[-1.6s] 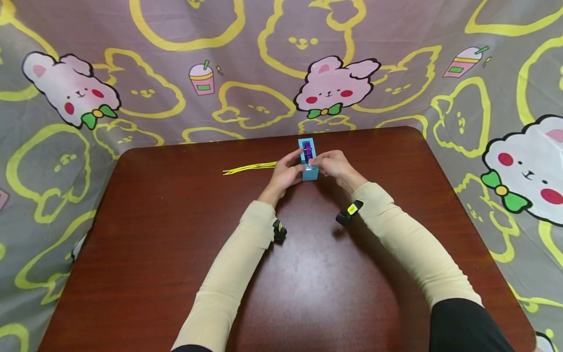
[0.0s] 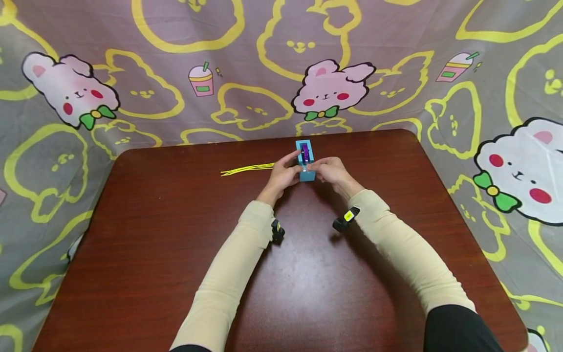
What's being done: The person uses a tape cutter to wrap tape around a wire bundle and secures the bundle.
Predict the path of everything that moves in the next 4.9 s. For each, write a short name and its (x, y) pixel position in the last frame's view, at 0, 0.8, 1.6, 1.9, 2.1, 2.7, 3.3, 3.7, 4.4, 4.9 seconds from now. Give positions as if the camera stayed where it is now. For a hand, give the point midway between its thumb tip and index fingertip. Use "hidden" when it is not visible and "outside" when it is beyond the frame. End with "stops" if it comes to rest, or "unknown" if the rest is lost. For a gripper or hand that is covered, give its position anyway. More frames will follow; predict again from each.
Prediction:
clear tape strip: (307, 166) (307, 167) (308, 169) (307, 169) (308, 170) (309, 173) (310, 174) (309, 175) stops
right hand: (307, 168) (308, 171) (309, 175) (308, 176) (309, 178) (309, 181) (310, 183) (310, 185) (311, 188) (311, 189)

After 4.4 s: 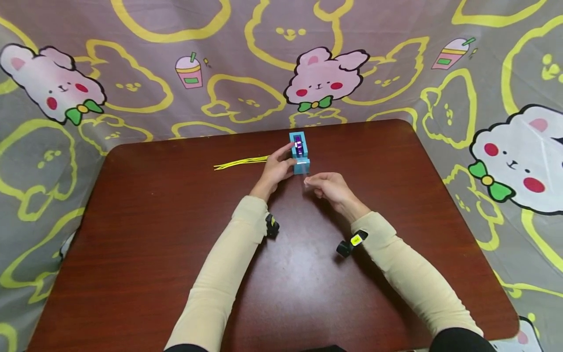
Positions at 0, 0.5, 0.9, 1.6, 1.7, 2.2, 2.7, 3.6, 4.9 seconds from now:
clear tape strip: (304, 170) (303, 172) (303, 172) (303, 175) (303, 175) (304, 176) (304, 178) (305, 181) (305, 185)
right hand: (305, 182) (305, 183) (304, 185) (305, 188) (305, 189) (305, 191) (305, 194) (308, 200) (307, 208)

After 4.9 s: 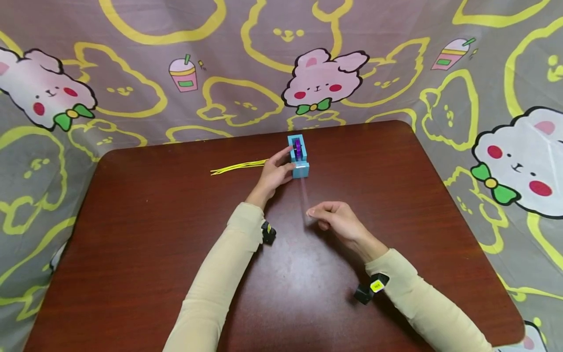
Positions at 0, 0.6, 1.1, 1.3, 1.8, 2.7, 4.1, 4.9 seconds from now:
left hand: (294, 154) (294, 154) (294, 154) (294, 155) (293, 154) (294, 154) (272, 158) (234, 165)
right hand: (307, 213) (311, 217) (311, 221) (311, 223) (312, 226) (314, 231) stops

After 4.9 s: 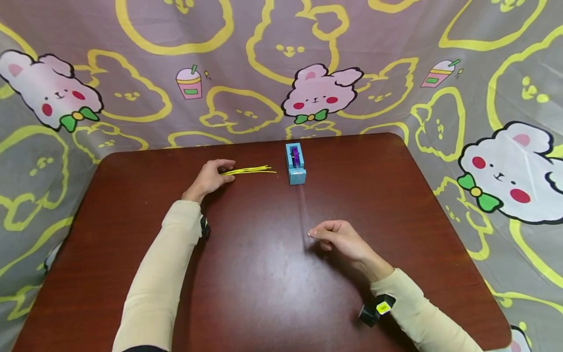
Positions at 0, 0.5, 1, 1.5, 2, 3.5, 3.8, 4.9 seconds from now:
yellow wire bundle: (244, 170) (244, 170) (245, 170) (247, 172) (246, 171) (247, 174) (248, 176) (283, 203)
left hand: (234, 170) (234, 170) (235, 172) (235, 175) (234, 175) (234, 176) (235, 179) (267, 207)

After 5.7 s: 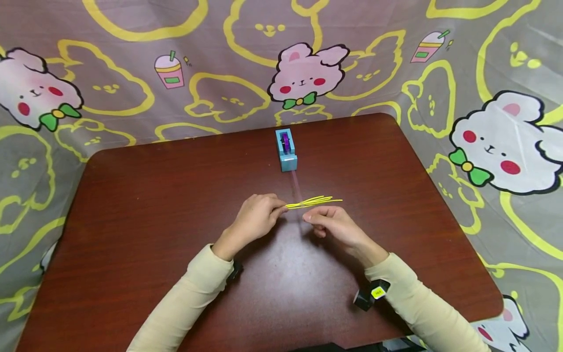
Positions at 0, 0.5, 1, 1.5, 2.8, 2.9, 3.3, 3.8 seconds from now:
left hand: (287, 210) (290, 214) (292, 217) stops
right hand: (304, 219) (303, 221) (302, 223) (302, 222) (301, 220) (300, 220) (300, 218) (304, 208)

